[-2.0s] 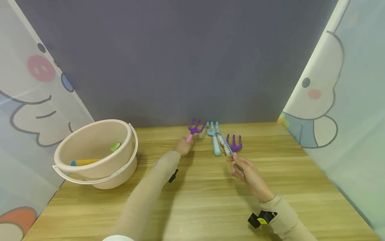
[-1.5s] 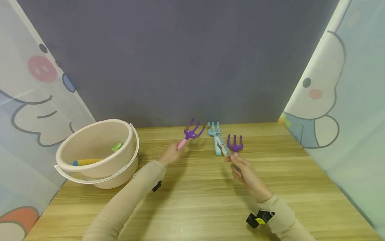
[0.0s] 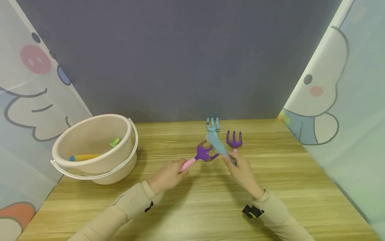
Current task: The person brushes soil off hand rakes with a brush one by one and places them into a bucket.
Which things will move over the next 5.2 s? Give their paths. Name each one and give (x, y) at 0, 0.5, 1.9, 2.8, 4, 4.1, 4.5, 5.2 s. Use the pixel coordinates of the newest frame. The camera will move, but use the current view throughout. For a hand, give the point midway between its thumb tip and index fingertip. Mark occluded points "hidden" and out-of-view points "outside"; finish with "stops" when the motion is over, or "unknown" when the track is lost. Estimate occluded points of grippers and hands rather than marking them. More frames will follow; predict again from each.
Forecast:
blue scrub brush: (220, 148) (216, 149) (217, 153) (215, 155) (215, 150) (214, 151) (211, 154) (210, 159)
right hand: (223, 159) (221, 161) (221, 164) (217, 166) (219, 161) (217, 163) (215, 165) (214, 170)

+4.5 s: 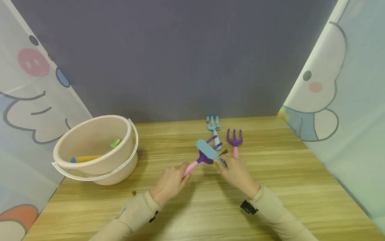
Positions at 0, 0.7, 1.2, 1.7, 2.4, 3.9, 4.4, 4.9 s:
blue scrub brush: (211, 153) (211, 158) (212, 156) (215, 151) (225, 147) (215, 157) (209, 161) (209, 159)
right hand: (215, 164) (215, 169) (218, 167) (221, 162) (231, 159) (220, 170) (215, 173) (215, 171)

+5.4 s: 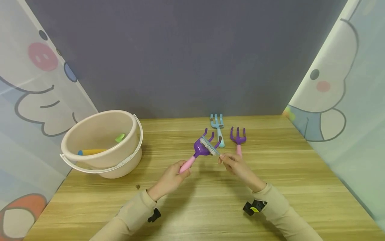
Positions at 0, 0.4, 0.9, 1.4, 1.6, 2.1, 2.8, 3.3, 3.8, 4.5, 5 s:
purple hand rake with pink handle: (197, 154) (197, 153) (201, 155) (202, 156) (202, 157) (203, 158) (201, 158) (196, 156) (190, 154) (192, 158) (193, 158)
blue scrub brush: (214, 151) (216, 149) (220, 143) (218, 140) (216, 142) (214, 143) (208, 150) (215, 148) (223, 147) (226, 149) (223, 149)
right hand: (221, 162) (222, 160) (224, 158) (221, 154) (219, 156) (216, 155) (212, 163) (220, 161) (228, 160) (237, 159) (234, 156)

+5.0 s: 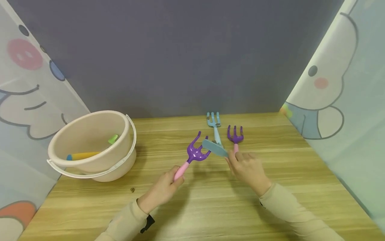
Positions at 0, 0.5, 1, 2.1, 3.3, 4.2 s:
purple hand rake with pink handle: (189, 160) (191, 158) (191, 159) (194, 160) (179, 148) (141, 138)
blue scrub brush: (220, 151) (221, 144) (224, 144) (225, 146) (229, 144) (233, 143)
left hand: (183, 179) (184, 177) (185, 178) (187, 180) (170, 166) (134, 160)

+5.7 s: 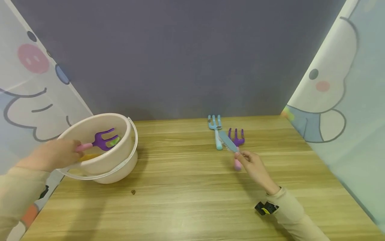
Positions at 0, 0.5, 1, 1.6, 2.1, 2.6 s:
left hand: (72, 156) (81, 154) (80, 155) (88, 151) (87, 143) unknown

